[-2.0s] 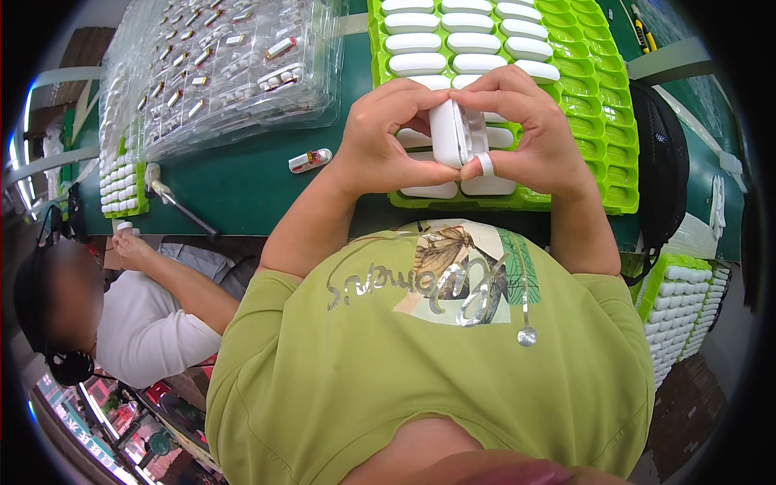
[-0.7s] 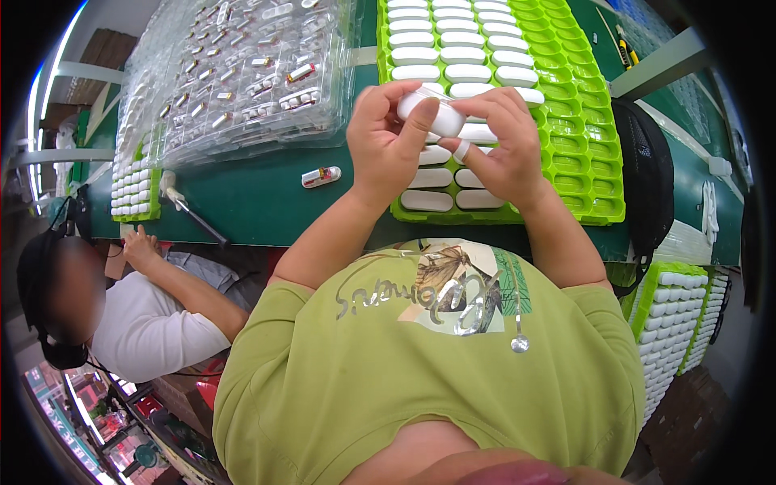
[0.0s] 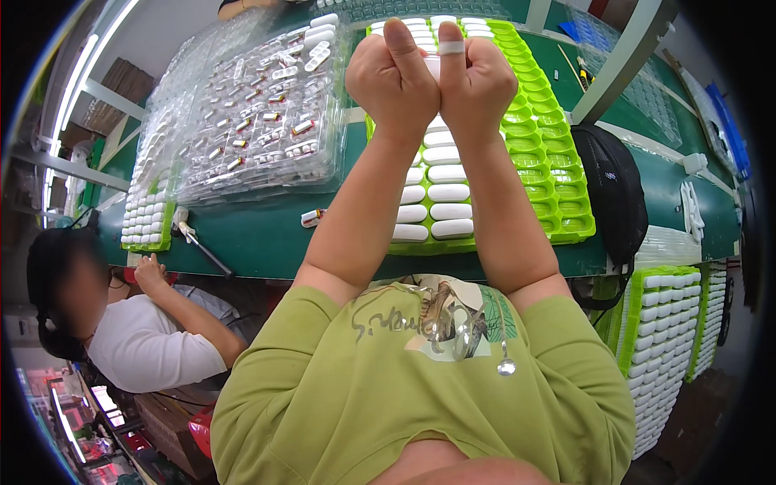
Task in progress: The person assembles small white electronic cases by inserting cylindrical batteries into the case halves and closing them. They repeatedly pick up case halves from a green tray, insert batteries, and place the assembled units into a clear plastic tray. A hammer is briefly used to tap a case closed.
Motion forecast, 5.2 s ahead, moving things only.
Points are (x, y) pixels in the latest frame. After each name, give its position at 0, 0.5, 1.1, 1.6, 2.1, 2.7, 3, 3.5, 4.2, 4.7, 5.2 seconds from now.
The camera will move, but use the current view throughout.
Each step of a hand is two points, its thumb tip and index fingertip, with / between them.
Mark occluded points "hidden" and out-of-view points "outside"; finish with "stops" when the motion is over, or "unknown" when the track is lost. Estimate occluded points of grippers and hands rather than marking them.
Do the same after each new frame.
white earbud charging case: (432, 65) (435, 68) (439, 107) (436, 144) (433, 153) (438, 159) (429, 164) (431, 164) (431, 160) (430, 163) (509, 115)
left hand: (403, 28)/(419, 62) (400, 20)/(415, 48) (441, 120)/(414, 89) (428, 161)/(404, 115) (421, 165)/(413, 131) (425, 172)/(419, 142) (417, 174)/(427, 152) (422, 176)/(431, 160) (422, 177)/(428, 168) (425, 180)/(428, 171) (419, 166)/(420, 159)
right hand: (443, 29)/(458, 71) (440, 28)/(451, 54) (448, 87)/(466, 105) (444, 149)/(438, 141) (446, 168)/(441, 148) (448, 163)/(437, 150) (454, 170)/(437, 148) (445, 165)/(436, 154) (466, 136)/(440, 142) (442, 168)/(432, 149) (515, 128)/(514, 109)

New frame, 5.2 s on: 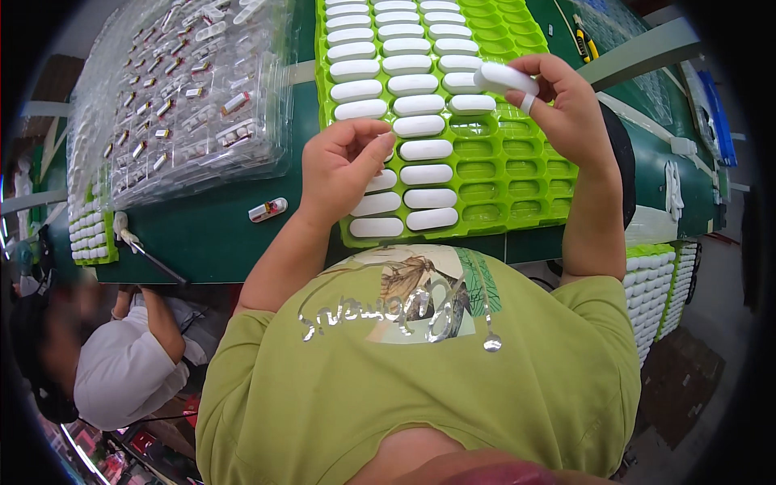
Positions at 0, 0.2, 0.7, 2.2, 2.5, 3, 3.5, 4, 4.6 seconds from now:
white earbud charging case: (506, 80) (482, 121) (475, 115) stops
white case insert with battery: hidden hidden hidden (393, 136) (383, 156) (410, 164) (447, 138) (435, 137) (428, 141)
left hand: (387, 139)/(387, 127) (391, 143)/(390, 132) (379, 118)/(377, 114) (350, 149)/(386, 132) (354, 138)/(384, 116) (398, 141)/(420, 117) (404, 107)/(413, 105) (326, 33)/(329, 33) outside
right hand: (510, 95)/(511, 71) (498, 131)/(493, 109) (499, 127)/(499, 123) (414, 135)/(410, 112) (408, 193)/(414, 167) (406, 204)/(407, 135) (436, 178)/(452, 102) (428, 174)/(438, 105) (425, 176)/(432, 110)

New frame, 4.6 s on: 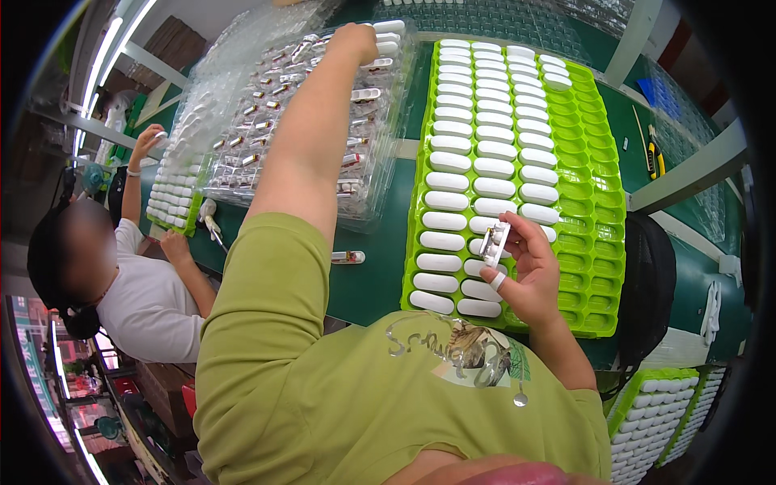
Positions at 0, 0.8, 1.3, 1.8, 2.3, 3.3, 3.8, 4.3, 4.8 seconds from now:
white earbud charging case: (383, 48) (464, 226) (471, 245) (468, 252) (472, 257) (476, 269) (477, 267) (480, 270) (483, 266)
white case insert with battery: (495, 241) (516, 229) (497, 247) (485, 255) (486, 259) (488, 270) (487, 269) hidden hidden
left hand: (372, 52)/(371, 41) (458, 229)/(476, 218) (464, 274)/(481, 228) (462, 279)/(483, 221) (474, 289)/(484, 229) (472, 294)/(486, 242) (475, 296)/(487, 239) (478, 301)/(487, 244) (476, 302)/(483, 242)
right hand: (484, 271)/(505, 215) (506, 254)/(524, 199) (488, 278)/(507, 213) (482, 282)/(491, 227) (484, 287)/(492, 234) (488, 295)/(492, 244) (487, 294)/(491, 244) (485, 294)/(491, 246) (486, 292)/(492, 238)

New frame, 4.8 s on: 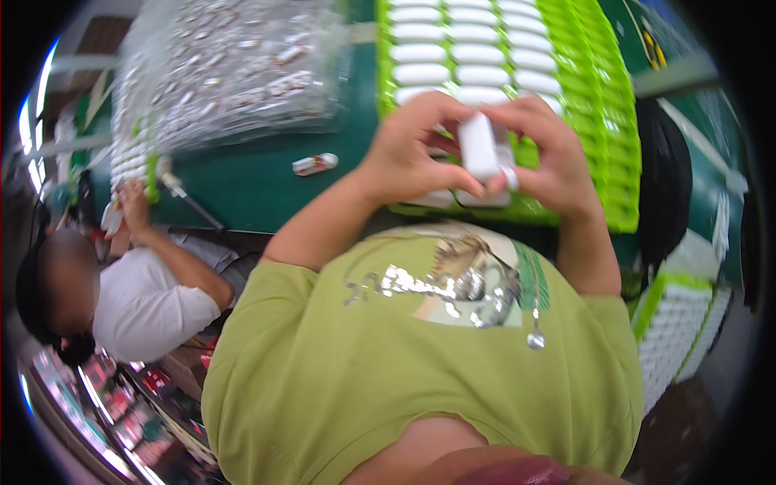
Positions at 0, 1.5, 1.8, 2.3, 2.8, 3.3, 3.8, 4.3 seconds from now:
white earbud charging case: (481, 147) outside outside outside (425, 42) (437, 72) (443, 80) (440, 80)
left hand: (479, 191)/(476, 117) outside unknown
right hand: (490, 177)/(488, 111) outside unknown

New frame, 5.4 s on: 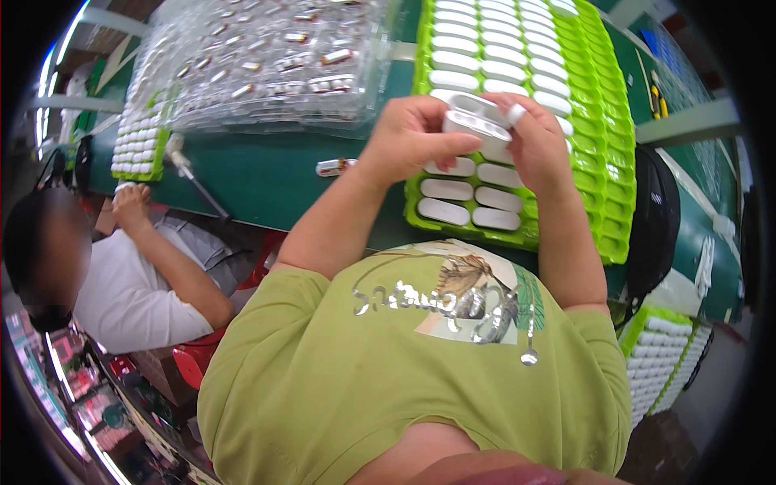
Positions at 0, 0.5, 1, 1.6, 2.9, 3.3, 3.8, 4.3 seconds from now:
white earbud charging case: (478, 124) (475, 119) (562, 157) (544, 163) (545, 155) stops
white earbud charging case: hidden hidden hidden hidden outside (472, 95) (475, 100) (469, 121)
left hand: (472, 140)/(465, 130) (473, 140)/(469, 126) (460, 119)/(462, 112) (438, 63)/(431, 62) outside (478, 66)/(462, 77) (484, 133)/(477, 91) (480, 150)/(459, 110)
right hand: (498, 100)/(478, 100) (490, 118)/(480, 105) (566, 163)/(568, 146) (544, 160)/(548, 157) (537, 152)/(541, 156) (488, 150)/(498, 107) (504, 110)/(493, 89) (416, 27)/(416, 23)

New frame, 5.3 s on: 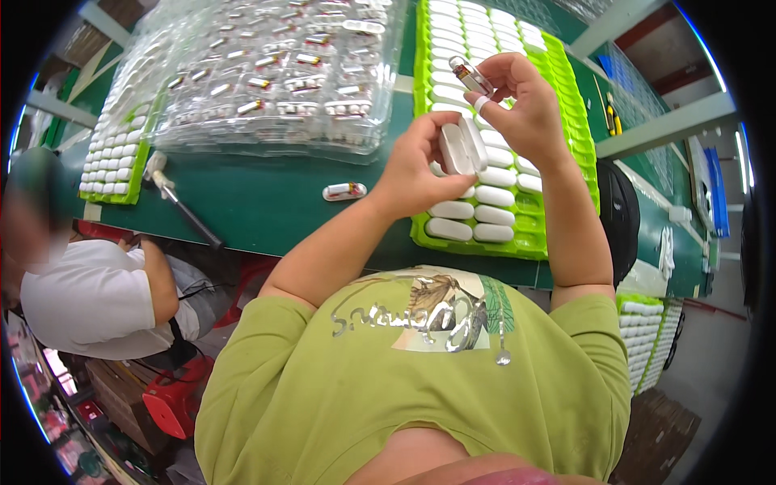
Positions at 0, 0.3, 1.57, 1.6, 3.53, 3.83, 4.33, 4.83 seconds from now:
white earbud charging case: (462, 147) (467, 167) (455, 168) (457, 168) (468, 188) (470, 191) (475, 191) (469, 186)
white case insert with battery: (470, 78) (496, 128) (480, 170) (481, 171) (489, 183) stops
left hand: (472, 180)/(461, 120) (460, 198)/(479, 136) (461, 198)/(467, 142) (462, 199)/(468, 144) (465, 220)/(476, 163) (465, 222)/(478, 165) (479, 220)/(484, 168) (466, 216)/(478, 161)
right hand: (470, 95)/(477, 68) (492, 145)/(504, 120) (484, 200)/(490, 145) (484, 201)/(489, 147) (491, 215)/(495, 165) (489, 215)/(495, 165) (491, 215)/(494, 167) (491, 208)/(502, 161)

